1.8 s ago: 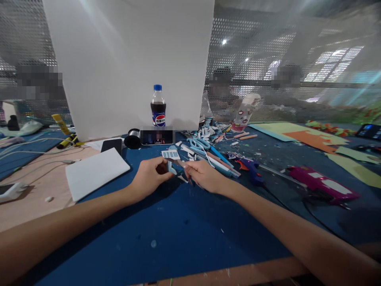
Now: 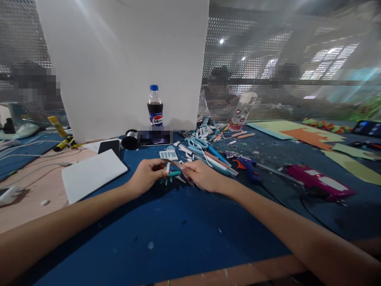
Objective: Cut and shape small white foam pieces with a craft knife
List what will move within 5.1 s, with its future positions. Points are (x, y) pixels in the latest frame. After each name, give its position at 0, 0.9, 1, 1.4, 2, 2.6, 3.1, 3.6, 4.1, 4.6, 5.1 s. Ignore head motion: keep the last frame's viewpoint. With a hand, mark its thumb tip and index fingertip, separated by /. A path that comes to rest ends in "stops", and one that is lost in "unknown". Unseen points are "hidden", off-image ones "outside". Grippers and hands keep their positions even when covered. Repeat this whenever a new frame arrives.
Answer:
small white foam piece: (168, 168) (170, 171) (170, 171) (171, 174) (169, 168) (160, 167) (155, 162) (153, 159) (155, 160) (157, 163) (168, 175)
green craft knife: (183, 170) (184, 174) (184, 174) (185, 174) (188, 166) (185, 169) (186, 168) (185, 167) (189, 162) (190, 162) (180, 180)
left hand: (171, 172)/(174, 168) (173, 175)/(176, 169) (173, 176)/(175, 168) (174, 178)/(176, 171) (168, 174)/(169, 170) (165, 168)/(156, 178) (167, 162)/(165, 173) (166, 159)/(164, 169) (168, 160)/(164, 173) (170, 165)/(166, 177) (176, 188)/(174, 187)
right hand: (179, 166)/(189, 180) (177, 169)/(190, 184) (177, 169)/(190, 184) (179, 172)/(192, 186) (177, 172)/(179, 173) (176, 172)/(178, 174) (171, 188)/(186, 174) (179, 178)/(190, 174) (183, 164)/(190, 167) (183, 162)/(184, 164) (173, 181)/(178, 186)

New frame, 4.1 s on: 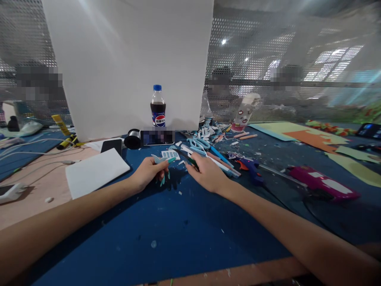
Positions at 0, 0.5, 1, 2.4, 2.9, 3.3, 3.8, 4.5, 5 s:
small white foam piece: (158, 160) (160, 162) (170, 175) (176, 173) (176, 173) (174, 170) (174, 167) (170, 181) (175, 182)
green craft knife: (192, 162) (193, 162) (183, 180) (193, 167) (192, 168) (194, 166) (190, 169) (187, 172) (186, 175)
left hand: (171, 160)/(167, 173) (173, 165)/(168, 176) (179, 188)/(177, 187) (176, 177)/(174, 172) (179, 181)/(177, 171) (176, 175)/(176, 165) (173, 170)/(177, 159) (161, 154)/(163, 150) (160, 152)/(163, 153)
right hand: (186, 164)/(192, 167) (186, 162)/(187, 164) (176, 181)/(180, 186) (182, 161)/(190, 174) (180, 162)/(189, 175) (182, 163)/(188, 173) (179, 165)/(184, 175) (174, 185)/(177, 172) (178, 195)/(178, 175)

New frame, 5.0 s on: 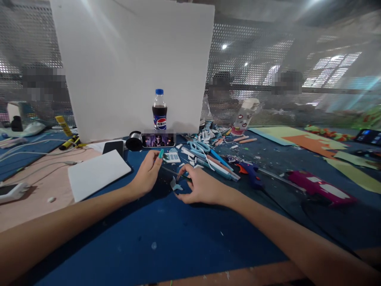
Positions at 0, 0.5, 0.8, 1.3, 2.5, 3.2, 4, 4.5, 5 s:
small white foam piece: (175, 184) (176, 173) (179, 167) (176, 163) (173, 168) stops
green craft knife: (186, 177) (192, 170) (196, 169) (197, 167) (184, 175) (186, 176) stops
left hand: (161, 155)/(164, 156) (171, 162)/(177, 159) (174, 173)/(178, 158) (173, 168)/(174, 155) (173, 173)/(180, 158) (173, 175)/(182, 162) stops
right hand: (178, 197)/(179, 177) (181, 184)/(181, 172) (182, 180)/(183, 167) (184, 168)/(188, 163) (183, 172)/(186, 180) (183, 176)/(184, 182) (183, 177)/(185, 177) (183, 177)/(185, 181) (184, 177)/(184, 182)

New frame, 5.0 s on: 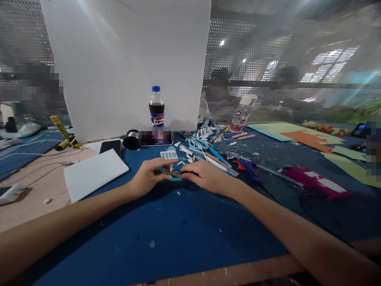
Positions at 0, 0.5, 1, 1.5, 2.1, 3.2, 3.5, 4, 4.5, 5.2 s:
small white foam piece: (171, 168) (172, 169) (173, 171) (172, 171) (171, 168) (172, 173) (171, 175) (171, 174) (172, 176) (171, 162)
green craft knife: (186, 173) (186, 173) (186, 174) (185, 173) (190, 170) (189, 181) (187, 182) (187, 179) (188, 184) (200, 185)
left hand: (169, 175)/(178, 162) (171, 175)/(178, 162) (174, 179)/(179, 165) (174, 180)/(179, 164) (173, 175)/(176, 158) (173, 179)/(174, 163) (174, 181)/(174, 163) (173, 180)/(175, 164) (173, 182)/(175, 165) (170, 165)/(169, 153)
right hand: (182, 175)/(182, 180) (181, 175)/(181, 178) (180, 175)/(181, 179) (181, 176)/(181, 178) (185, 166)/(189, 178) (181, 173)/(191, 189) (180, 175)/(192, 189) (181, 174)/(193, 185) (179, 176)/(192, 190) (176, 165)/(178, 174)

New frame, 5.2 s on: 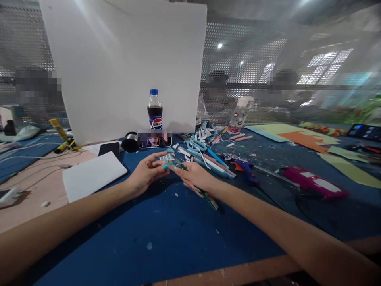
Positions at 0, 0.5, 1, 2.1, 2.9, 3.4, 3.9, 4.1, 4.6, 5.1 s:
small white foam piece: (168, 164) (168, 166) (169, 168) hidden hidden (159, 177) (157, 177) stops
green craft knife: (197, 186) (200, 183) (200, 182) (199, 174) (199, 174) (199, 174) (199, 174) (199, 174) hidden hidden
light blue pen-shaped craft tool: hidden hidden hidden hidden hidden hidden (161, 187) (159, 184) (183, 157) (178, 149)
left hand: (167, 166)/(167, 154) (170, 171)/(168, 156) (169, 172)/(170, 153) (170, 178)/(176, 167) (164, 181)/(171, 163) (156, 180)/(163, 165) (152, 189)/(149, 191) (149, 179)/(149, 185) (139, 160)/(138, 170) (150, 181)/(145, 172)
right hand: (173, 166)/(175, 175) (177, 165)/(177, 168) (174, 168)/(175, 170) (203, 142)/(204, 143) (206, 169)/(206, 165) (161, 182)/(164, 186) (153, 197)/(153, 199) (149, 189)/(150, 193) (181, 160)/(179, 151) (179, 157)/(173, 152)

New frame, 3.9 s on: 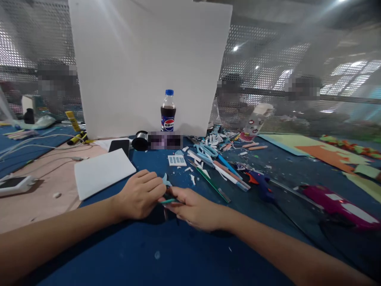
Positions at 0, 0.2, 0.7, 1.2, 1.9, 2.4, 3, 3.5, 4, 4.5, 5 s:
light blue pen-shaped craft tool: (173, 194) (171, 190) (195, 163) (193, 155) (194, 171) (185, 170) (185, 170) (185, 171) (186, 171) (185, 173) (185, 174)
left hand: (164, 195)/(159, 196) (161, 185)/(159, 190) (151, 163)/(148, 172) (160, 185)/(155, 175) (150, 184)/(150, 179) (148, 186)/(149, 184) (150, 184)/(149, 184) stops
right hand: (164, 204)/(163, 206) (161, 195)/(161, 199) (193, 166)/(191, 156) (195, 165)/(187, 157) (185, 161)/(183, 168) (177, 164)/(183, 172) (175, 167)/(180, 171) (175, 168)/(180, 172) (176, 166)/(182, 173) (175, 168)/(181, 175) (174, 169)/(181, 177)

